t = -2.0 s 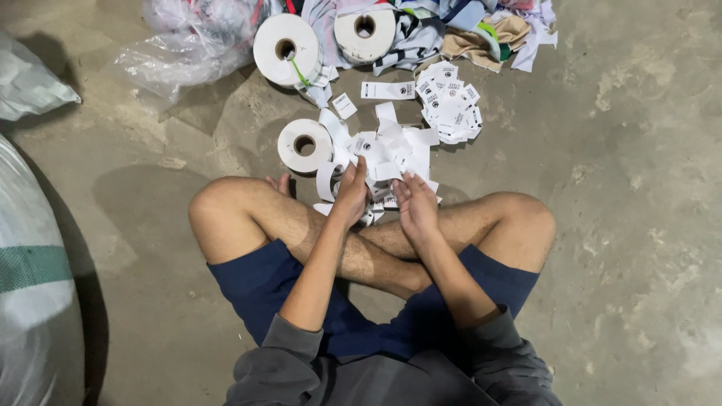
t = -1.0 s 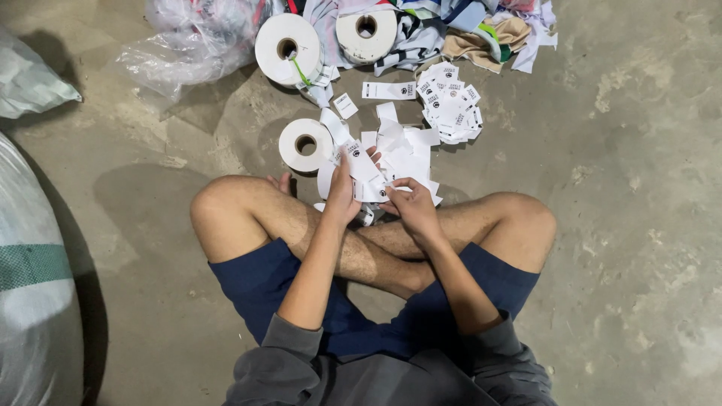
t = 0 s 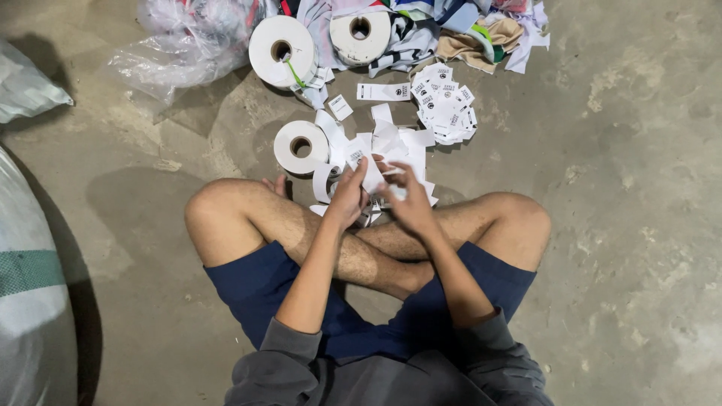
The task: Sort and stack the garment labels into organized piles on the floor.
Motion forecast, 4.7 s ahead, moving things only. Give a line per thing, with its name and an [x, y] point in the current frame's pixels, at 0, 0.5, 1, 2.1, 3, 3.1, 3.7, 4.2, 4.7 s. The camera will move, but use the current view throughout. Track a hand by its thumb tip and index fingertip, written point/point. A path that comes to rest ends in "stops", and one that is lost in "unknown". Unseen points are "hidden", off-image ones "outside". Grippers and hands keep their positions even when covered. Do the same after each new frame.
stack of white garment labels: [364, 165] [346, 180] [355, 179] [364, 170] [372, 172] [375, 174] [351, 180] [351, 183] [360, 172]
white garment label: hidden [385, 187] [406, 154] [384, 171] [385, 185] hidden hidden hidden hidden
white garment label: hidden hidden hidden hidden hidden hidden hidden [386, 164] [386, 186]
left hand: [362, 156]/[376, 160] [343, 155]/[355, 153] [361, 153]/[371, 155] [376, 158]/[376, 166] [390, 149]/[393, 174] [385, 155]/[381, 174] [352, 153]/[361, 146] [362, 154]/[369, 159] [386, 168]/[379, 162]
right hand: [377, 188]/[387, 164] [388, 179]/[388, 181] [412, 166]/[413, 165] [387, 175]/[389, 174] [385, 176]/[391, 168] [381, 177]/[390, 166] [377, 188]/[376, 186] [394, 181]/[400, 182] [386, 181]/[392, 177]

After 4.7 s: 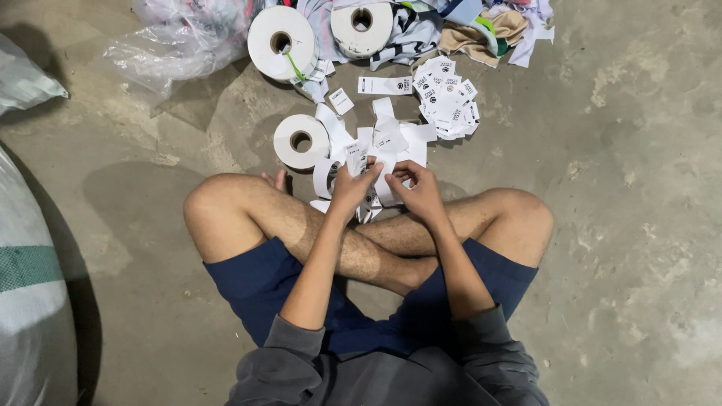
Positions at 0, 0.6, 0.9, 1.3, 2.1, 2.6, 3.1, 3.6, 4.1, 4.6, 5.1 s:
stack of white garment labels: [359, 167] [363, 165] [365, 161] [359, 171] [360, 146] [360, 152] [360, 166] [348, 170] [342, 176] [364, 171] [367, 165]
left hand: [385, 162]/[378, 156] [377, 151]/[382, 156] [366, 150]/[372, 150] [350, 143]/[368, 148] [376, 140]/[391, 138] [386, 154]/[389, 136] [364, 145]/[376, 139] [337, 143]/[344, 130] [324, 140]/[347, 144] [377, 151]/[367, 162] [374, 150]/[373, 166]
right hand: [385, 175]/[391, 171] [379, 182]/[375, 170] [379, 173]/[390, 161] [374, 186]/[376, 197] [373, 178]/[369, 177] [382, 175]/[376, 174] [373, 178]/[372, 182] [379, 180]/[381, 180] [385, 178]/[385, 173] [378, 188]/[374, 181] [379, 177]/[383, 167]

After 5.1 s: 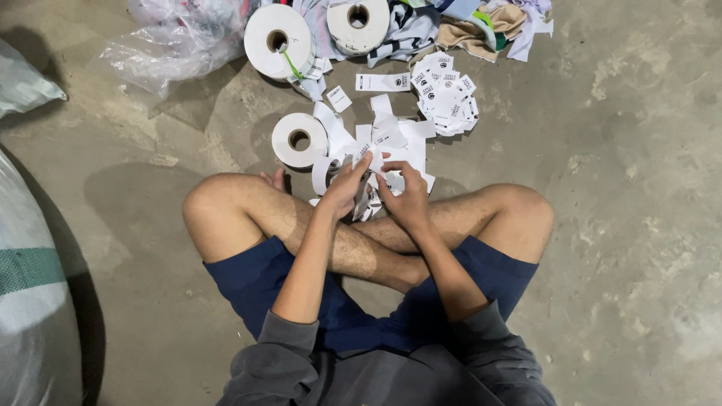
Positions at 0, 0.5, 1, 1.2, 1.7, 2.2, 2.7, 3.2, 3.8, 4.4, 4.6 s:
stack of white garment labels: [365, 165] [354, 167] [349, 171] [356, 176] [332, 166] [355, 171] [359, 184] [359, 180] [347, 175] [370, 165] [359, 165]
white garment label: hidden hidden [391, 150] [394, 151] [359, 160] hidden hidden hidden hidden hidden hidden
white garment label: hidden hidden hidden hidden hidden hidden hidden hidden [380, 179] [386, 165] [379, 165]
left hand: [372, 149]/[371, 166] [341, 139]/[367, 136] [346, 144]/[360, 139] [359, 145]/[375, 153] [363, 170]/[348, 145] [360, 145]/[372, 156] [361, 153]/[372, 153] [356, 151]/[368, 147] [338, 143]/[356, 148] [397, 174]/[390, 171] [368, 149]/[384, 159]
right hand: [377, 177]/[381, 167] [369, 196]/[367, 179] [392, 166]/[393, 163] [412, 155]/[415, 154] [371, 153]/[376, 143] [385, 164]/[389, 153] [367, 188]/[371, 187] [372, 182]/[373, 197] [380, 183]/[383, 172] [406, 161]/[381, 159] [388, 168]/[381, 165]

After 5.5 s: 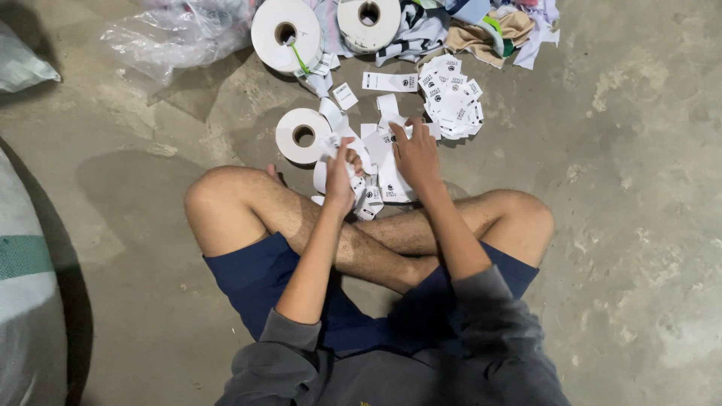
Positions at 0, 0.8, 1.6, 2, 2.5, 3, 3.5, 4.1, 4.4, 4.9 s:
stack of white garment labels: [347, 161] [367, 157] [350, 155] [357, 167] [361, 163] [361, 156] [362, 146] [357, 144] [356, 159] [366, 150]
white garment label: [385, 142] [391, 157] [397, 158] [434, 129] [451, 88] [451, 88] [451, 88] hidden hidden hidden
white garment label: hidden hidden hidden hidden hidden hidden hidden [386, 153] [403, 157] [387, 153]
left hand: [344, 141]/[353, 144] [384, 146]/[393, 166] [382, 155]/[375, 145] [364, 144]/[373, 144] [362, 142]/[379, 148] [374, 147]/[369, 137] [366, 149]/[361, 130] [352, 143]/[352, 133] [338, 139]/[374, 139] [375, 153]/[366, 154]
right hand: [396, 142]/[392, 128] [407, 164]/[408, 161] [412, 171]/[420, 150] [446, 137]/[448, 135] [414, 129]/[422, 107] [395, 135]/[407, 123] [379, 147]/[392, 145] [393, 145]/[395, 136] [416, 149]/[417, 142] [397, 179]/[387, 176]

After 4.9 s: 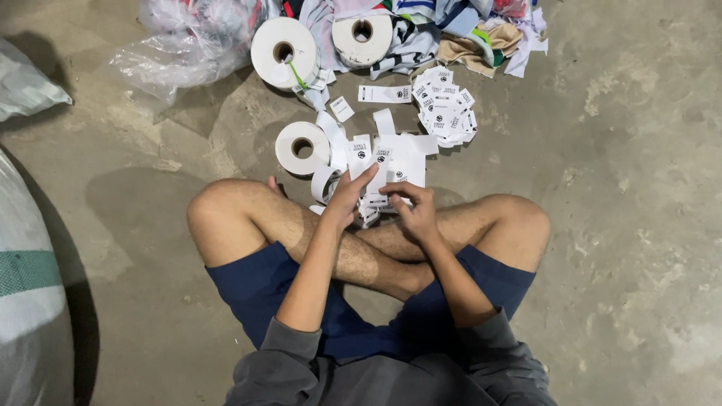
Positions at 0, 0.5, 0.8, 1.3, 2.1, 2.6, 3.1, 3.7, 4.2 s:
stack of white garment labels: [361, 165] [363, 172] [344, 169] [348, 170] [354, 161] [353, 171] [365, 173] [349, 177] [352, 180]
left hand: [369, 167]/[362, 168] [377, 162]/[380, 156] [344, 153]/[352, 148] [354, 158]/[363, 156] [377, 161]/[367, 161] [348, 148]/[366, 155] [380, 166]/[386, 166] [355, 164]/[364, 154] [354, 160]/[364, 155]
right hand: [391, 192]/[381, 189] [373, 192]/[372, 179] [407, 168]/[406, 161] [423, 151]/[422, 151] [383, 186]/[383, 179] [418, 183]/[418, 175] [393, 161]/[390, 131] [398, 184]/[408, 169] [381, 187]/[394, 183]

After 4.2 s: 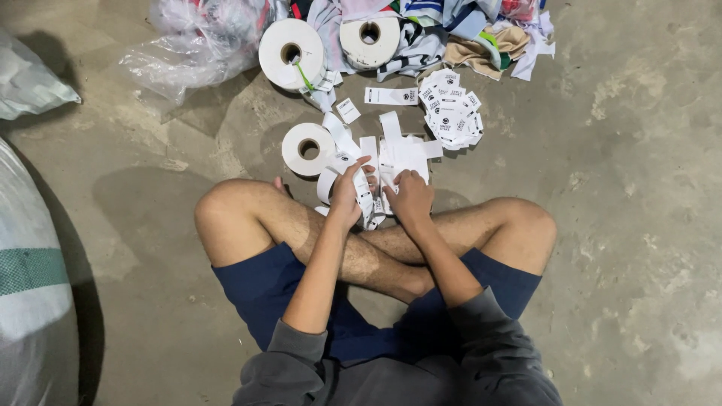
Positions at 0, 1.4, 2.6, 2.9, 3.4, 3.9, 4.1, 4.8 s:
stack of white garment labels: [357, 182] [371, 166] [364, 165] [366, 163] [372, 166] [383, 174] [381, 175] [390, 178]
white garment label: [388, 177] [397, 179] [412, 163] [396, 173] [400, 172] [400, 181] [399, 178] hidden
left hand: [359, 162]/[369, 157] [396, 162]/[382, 164] [395, 173]/[379, 171] [395, 170]/[383, 168] [399, 166]/[391, 164] [398, 166]/[385, 179] [399, 159]/[383, 174] [402, 153]/[385, 151]
right hand: [385, 189]/[398, 185] [410, 170]/[409, 169] [403, 174]/[424, 143] [396, 185]/[400, 184] [397, 170]/[397, 165] [397, 178]/[400, 175] [397, 177]/[406, 170] [390, 187]/[387, 189]

